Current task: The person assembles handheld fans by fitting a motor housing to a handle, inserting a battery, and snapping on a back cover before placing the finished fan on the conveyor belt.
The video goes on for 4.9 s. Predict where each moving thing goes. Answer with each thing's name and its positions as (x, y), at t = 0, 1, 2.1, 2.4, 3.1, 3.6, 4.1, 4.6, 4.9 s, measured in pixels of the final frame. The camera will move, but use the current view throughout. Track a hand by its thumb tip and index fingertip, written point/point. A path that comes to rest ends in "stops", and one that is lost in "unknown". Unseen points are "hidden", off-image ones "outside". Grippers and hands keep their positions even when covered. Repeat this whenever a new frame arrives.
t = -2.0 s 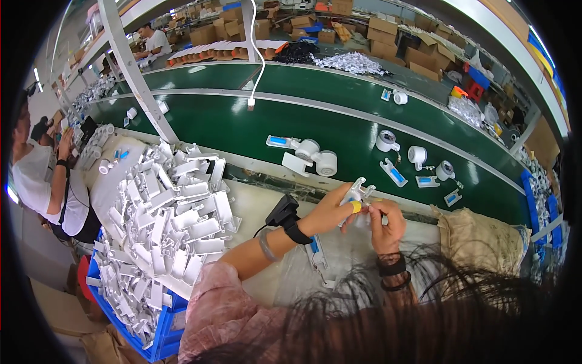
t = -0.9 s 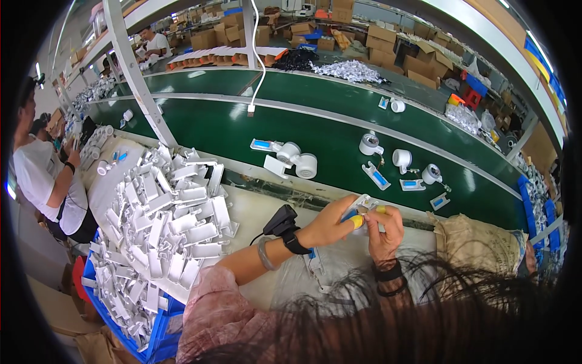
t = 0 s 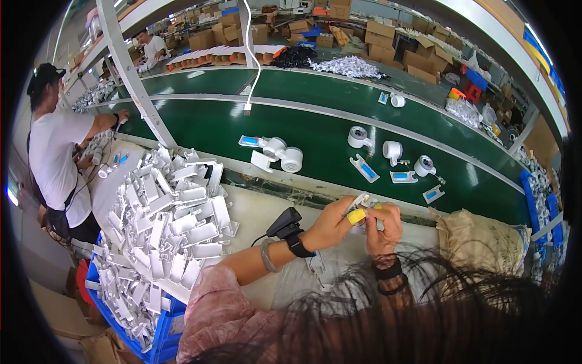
white handheld fan with blue battery: (361, 207) (360, 209) (251, 131) stops
white handheld fan with blue battery: (361, 152) (361, 152) (340, 150) (348, 169) (358, 214) (350, 201) (362, 205) stops
left hand: (359, 214)/(365, 204) (359, 214)/(364, 205) (341, 169)/(334, 158) (341, 179)/(344, 173) (334, 208)/(338, 191) (347, 193)/(351, 188) (352, 213)/(362, 194) stops
right hand: (366, 215)/(370, 211) (365, 216)/(367, 212) (359, 211)/(361, 205) (363, 208)/(365, 199) (352, 225)/(350, 223) (368, 210)/(371, 206) stops

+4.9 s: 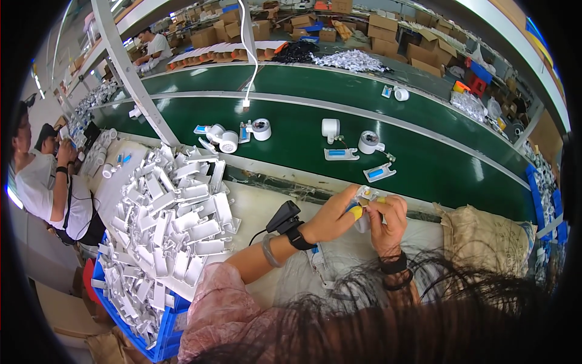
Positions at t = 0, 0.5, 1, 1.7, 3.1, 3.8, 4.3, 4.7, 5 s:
white handheld fan with blue battery: (363, 202) (363, 203) (361, 203) (349, 148) stops
white handheld fan with blue battery: (335, 139) (335, 139) (335, 139) (318, 136) (363, 199) (360, 195) (364, 200) stops
left hand: (358, 211)/(366, 190) (362, 209)/(363, 196) (355, 204)/(360, 195) (322, 157)/(319, 149) (353, 201)/(357, 184) (356, 202)/(363, 192) (358, 207)/(367, 192) (359, 208)/(369, 185) (358, 212)/(367, 188)
right hand: (369, 209)/(371, 205) (371, 210)/(373, 205) (366, 208)/(369, 204) (398, 192)/(400, 182) (364, 214)/(368, 209) (371, 206)/(373, 204) stops

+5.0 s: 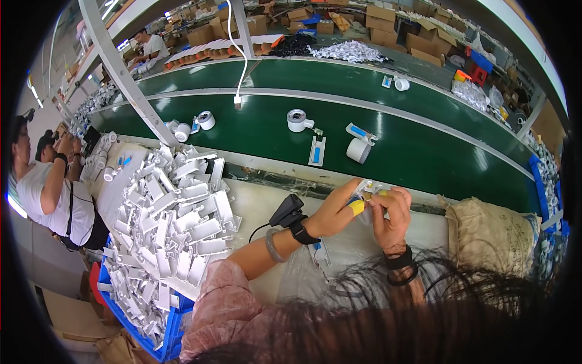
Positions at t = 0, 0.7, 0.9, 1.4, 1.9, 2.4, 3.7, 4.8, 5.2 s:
white handheld fan with blue battery: (366, 197) (365, 198) (364, 196) (404, 182) (302, 157) stops
white handheld fan with blue battery: (307, 134) (307, 134) (307, 134) (307, 134) (303, 131) (387, 233) (314, 269) (354, 269) (353, 270)
left hand: (360, 206)/(369, 181) (362, 202)/(366, 186) (362, 198)/(366, 190) (303, 140)/(291, 134) (297, 143)/(292, 134) (345, 223)/(357, 215) (334, 217)/(343, 211) (353, 270)/(361, 248) (356, 272)/(360, 245)
right hand: (372, 202)/(376, 198) (373, 202)/(375, 199) (371, 201)/(372, 198) (405, 183)/(418, 167) (386, 189)/(387, 178) (361, 213)/(361, 199) (366, 223)/(369, 222) (367, 265)/(369, 265) (368, 265)/(369, 265)

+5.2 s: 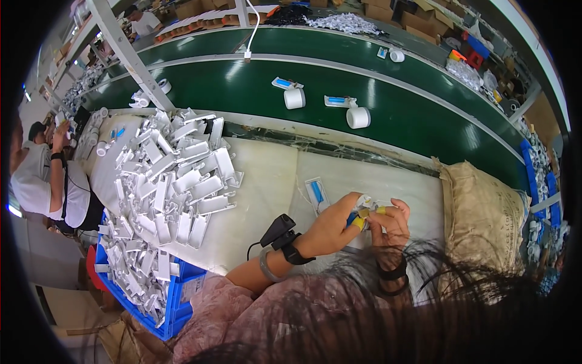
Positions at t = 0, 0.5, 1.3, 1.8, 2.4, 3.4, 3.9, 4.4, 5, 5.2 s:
white handheld fan with blue battery: (364, 210) (363, 211) (365, 212) (358, 205) (370, 206) (376, 219) (357, 218) (330, 190) (327, 186) (323, 185)
left hand: (359, 223)/(362, 197) (357, 224)/(362, 199) (354, 218)/(362, 199) (348, 200)/(357, 196) (347, 195)/(356, 195) (361, 221)/(366, 227) (361, 205)/(367, 208) (339, 178)/(340, 169) (333, 178)/(326, 162) (329, 175)/(321, 161)
right hand: (371, 217)/(372, 216) (371, 216)/(372, 215) (369, 215)/(371, 213) (367, 215)/(378, 194) (401, 211)/(396, 182) (392, 218)/(391, 194) (368, 199)/(368, 188) (368, 181)/(359, 166) (332, 217)/(338, 189) (320, 221)/(334, 190)

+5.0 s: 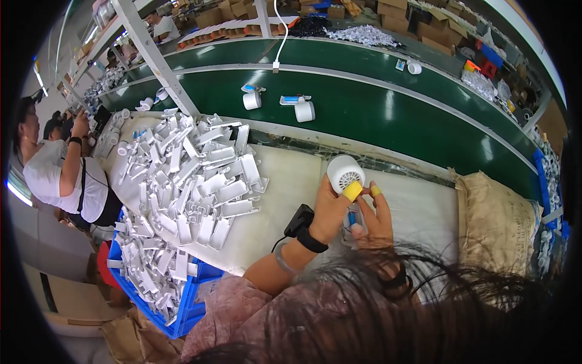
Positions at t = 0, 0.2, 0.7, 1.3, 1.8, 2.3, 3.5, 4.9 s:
white handheld fan with blue battery: (349, 193) (346, 192) (347, 193) (345, 192) (346, 187) (338, 173) (333, 179) (333, 177)
left hand: (355, 186)/(348, 170) (352, 183)/(343, 169) (346, 181)/(352, 179) (348, 181)/(345, 174) (349, 183)/(341, 171) (346, 179)/(337, 170) (330, 167)/(338, 161) (334, 166)/(328, 160)
right hand: (353, 222)/(360, 195) (342, 226)/(356, 197) (361, 214)/(363, 200) (362, 220)/(361, 211) (352, 226)/(356, 211) (321, 219)/(316, 202) (356, 197)/(366, 171) (339, 210)/(355, 190)

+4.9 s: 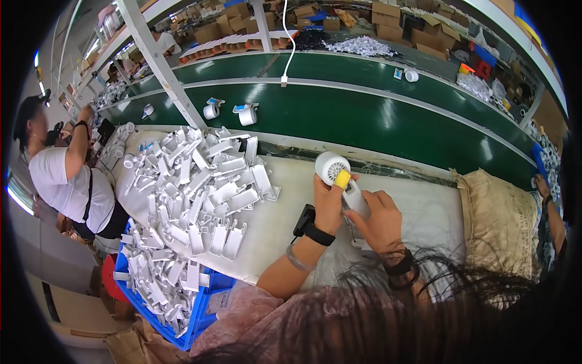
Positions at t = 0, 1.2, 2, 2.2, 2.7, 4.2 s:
white handheld fan with blue battery: (342, 184) (347, 180) (345, 178) (344, 179) (352, 186) (330, 112)
white plastic handle cover: (356, 200) (360, 199) (362, 197) (361, 198) (371, 200) (321, 118)
left hand: (343, 173)/(336, 167) (350, 177)/(343, 158) (346, 173)/(342, 154) (346, 177)/(347, 152) (353, 187)/(354, 162) (332, 219)/(342, 207)
right hand: (349, 214)/(364, 195) (365, 204)/(359, 208) (362, 213)/(363, 208) (360, 214)/(358, 208) (363, 217)/(367, 210) (370, 225)/(370, 219)

